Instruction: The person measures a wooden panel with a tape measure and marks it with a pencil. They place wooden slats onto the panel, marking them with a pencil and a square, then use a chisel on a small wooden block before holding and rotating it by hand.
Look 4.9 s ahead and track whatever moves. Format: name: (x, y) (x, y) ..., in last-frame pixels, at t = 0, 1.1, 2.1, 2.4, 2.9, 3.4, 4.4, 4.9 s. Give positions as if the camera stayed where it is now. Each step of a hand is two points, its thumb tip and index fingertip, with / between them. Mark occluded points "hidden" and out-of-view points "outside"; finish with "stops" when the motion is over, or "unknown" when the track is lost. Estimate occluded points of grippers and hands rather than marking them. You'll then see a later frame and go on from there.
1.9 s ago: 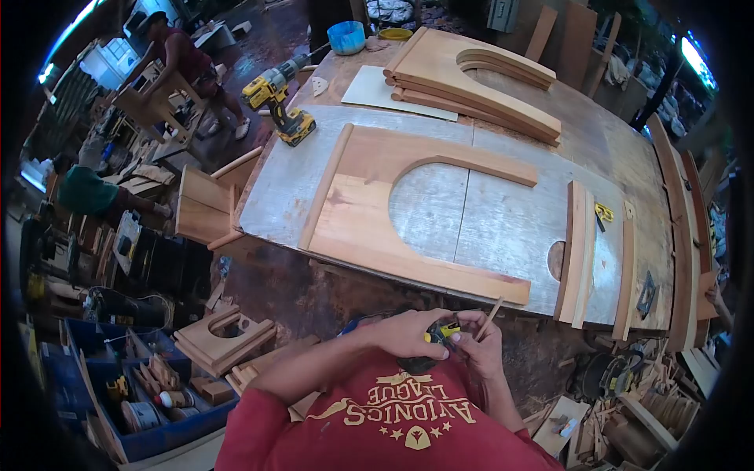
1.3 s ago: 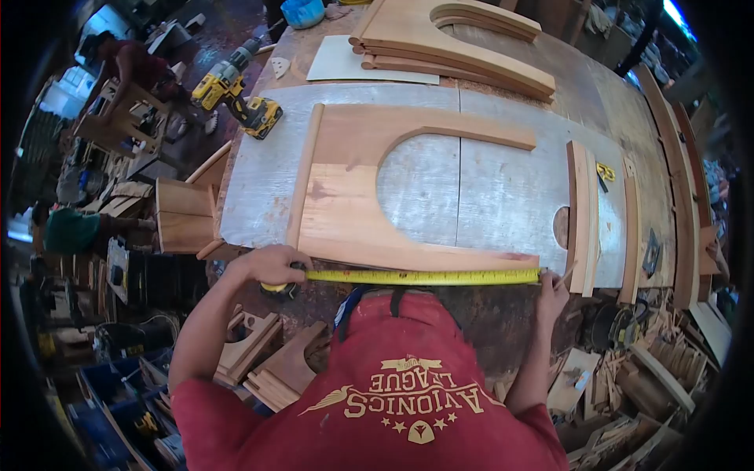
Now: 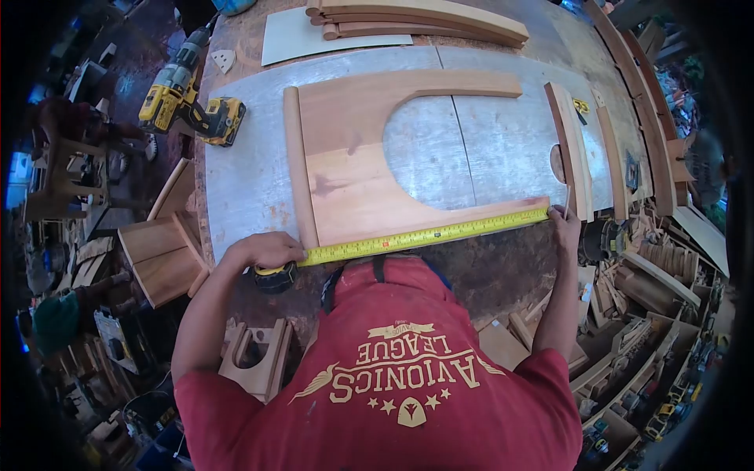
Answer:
wooden pencil: (568, 203) (418, 231) (412, 218) (406, 207) (395, 226) (412, 222) (412, 227) (400, 229)
right hand: (553, 209)/(555, 206) (395, 228)/(390, 221) (422, 213)/(400, 218) (411, 204)/(403, 215) (384, 234)/(394, 226) (388, 241)/(395, 233) (376, 239)/(378, 237) (367, 238)/(370, 236)

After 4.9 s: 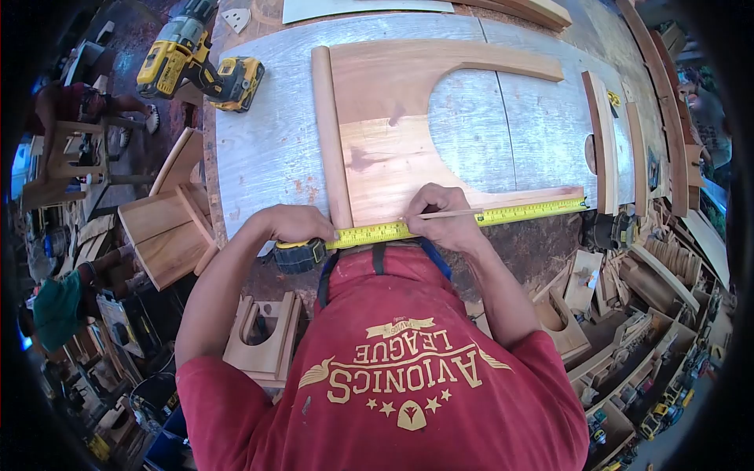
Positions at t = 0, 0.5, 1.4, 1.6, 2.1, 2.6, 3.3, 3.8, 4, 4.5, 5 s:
yellow and black tape measure: (300, 254) (299, 252) (299, 252) (299, 252) (298, 252) (298, 252) (311, 83) (313, 103) (310, 102) (294, 105) (282, 106)
wooden pencil: (449, 213) (448, 215) (445, 216) (445, 218) (446, 219) (451, 215) (509, 250) (531, 253) (537, 245) (536, 177) (552, 120)
wooden panel with U-shaped cutout: (396, 127) (396, 127) (396, 127) (396, 127) (396, 127) (396, 127) (396, 127) (410, 147) (409, 150) (405, 131) (405, 131)
left hand: (332, 237)/(325, 243) (334, 236)/(325, 244) (332, 238)/(326, 244) (333, 238)/(326, 243) (334, 237)/(326, 242) (333, 238)/(328, 245) (333, 48)/(329, 52) (337, 73)/(329, 80) (337, 72)/(332, 80) (332, 78)/(317, 90) (319, 79)/(303, 93)
right hand: (411, 221)/(415, 219) (408, 223)/(414, 221) (407, 223)/(415, 220) (410, 222)/(417, 221) (408, 222)/(417, 221) (410, 219)/(418, 218) (495, 227)/(481, 236) (507, 234)/(503, 227) (522, 224)/(512, 226) (512, 163)/(509, 179) (517, 104)/(519, 121)

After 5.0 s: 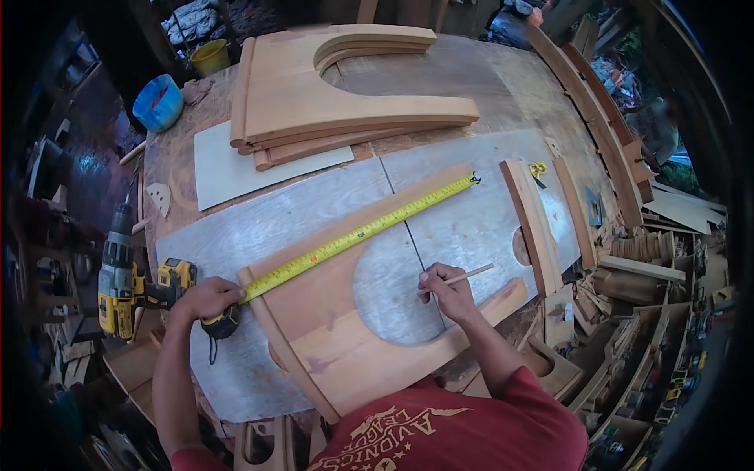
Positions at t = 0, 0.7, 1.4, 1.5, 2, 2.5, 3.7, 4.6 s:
yellow and black tape measure: (220, 321) (225, 322) (225, 322) (225, 321) (224, 322) (226, 322) (250, 405) (230, 379)
wooden pencil: (459, 278) (312, 227) (315, 238) (315, 239) (317, 239) (316, 238) (554, 259) (559, 247)
left hand: (242, 292)/(234, 300) (244, 297)/(239, 301) (245, 300)/(245, 304) (245, 300)/(246, 305) (244, 298)/(245, 303) (245, 299)/(244, 303) (240, 390)/(222, 372) (246, 382)/(214, 389)
right hand: (421, 275)/(426, 290) (293, 259)/(299, 254) (292, 262)/(299, 260) (292, 262)/(298, 259) (291, 262)/(299, 258) (290, 263)/(299, 259) (537, 263)/(553, 258) (551, 254)/(553, 255)

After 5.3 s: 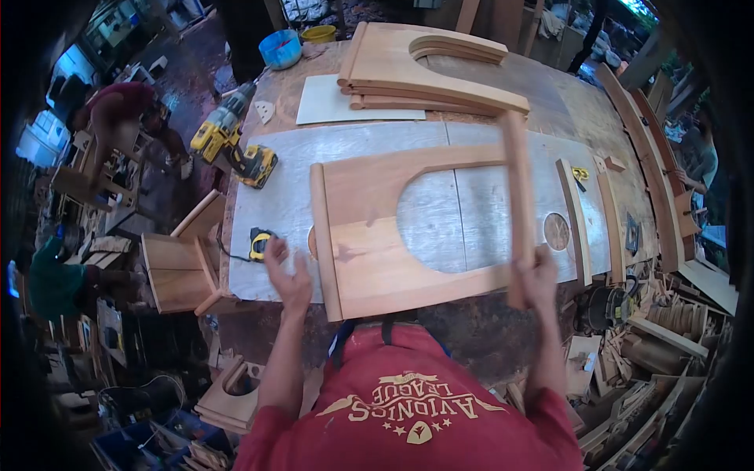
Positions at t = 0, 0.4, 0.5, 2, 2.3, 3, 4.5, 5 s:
wooden pencil: (485, 247) (384, 250) (382, 251) (398, 318) stops
reddish wooden slat: (521, 207) (376, 219) (376, 221) (383, 232) stops
left hand: (299, 254)/(274, 238) (344, 197)/(319, 172) (349, 189)/(325, 164) (355, 157)/(347, 147) (356, 158)/(347, 147) (356, 156)/(347, 146) (354, 152)/(354, 145) (354, 151)/(356, 143)
right hand: (521, 260)/(530, 253) (372, 275)/(393, 269) (369, 274)/(389, 269) (373, 319)/(388, 314) stops

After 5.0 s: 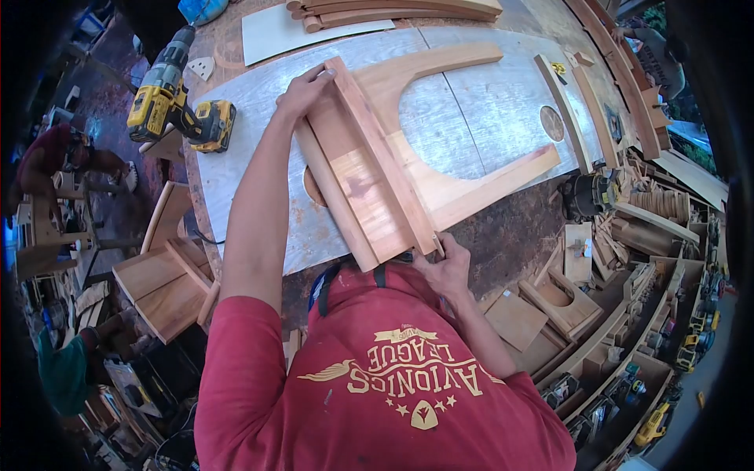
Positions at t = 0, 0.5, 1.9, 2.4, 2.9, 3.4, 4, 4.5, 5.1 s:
wooden pencil: (439, 245) (439, 244) (515, 161) (497, 192) (513, 172) (388, 82) (473, 236) (366, 280) hidden
reddish wooden slat: (384, 154) (383, 154) (382, 150) (381, 151) (382, 152) (388, 151) (388, 153) (380, 151) (373, 143)
left hand: (331, 71)/(325, 65) (331, 71)/(324, 65) (396, 183)/(377, 140) (396, 188)/(378, 147) (396, 187)/(377, 142) (398, 185)/(382, 148) (395, 178)/(387, 148) (405, 153)/(401, 140) (404, 152)/(400, 138)
right hand: (415, 252)/(428, 235) (415, 252)/(428, 236) (511, 151)/(491, 156) (485, 190)/(474, 205) (495, 173)/(484, 182) (377, 75)/(373, 70) (464, 236)/(458, 231) (352, 274)/(349, 253) (317, 112)/(321, 99)

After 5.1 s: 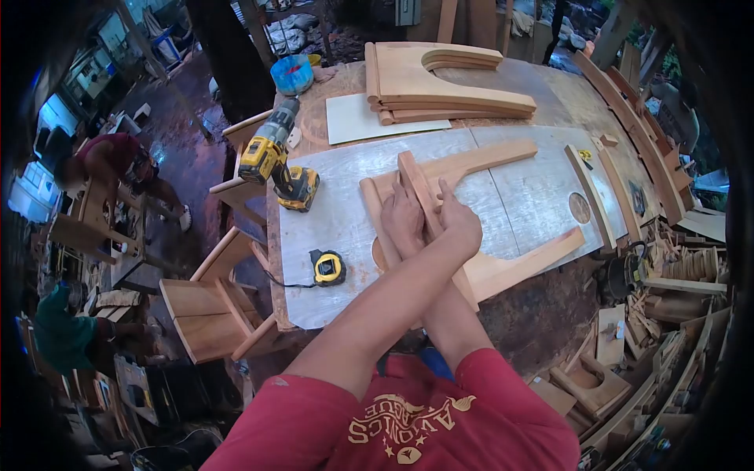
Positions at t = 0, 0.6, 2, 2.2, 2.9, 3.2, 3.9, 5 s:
reddish wooden slat: (432, 224) (434, 229) (455, 228) stops
left hand: (456, 232)/(453, 221) (456, 230)/(451, 223) (421, 152)/(409, 142) (421, 156)/(409, 153) (419, 159)/(409, 159) stops
right hand: (392, 194)/(394, 184) (468, 380)/(471, 374) (489, 300)/(495, 293) (483, 306)/(488, 304) stops

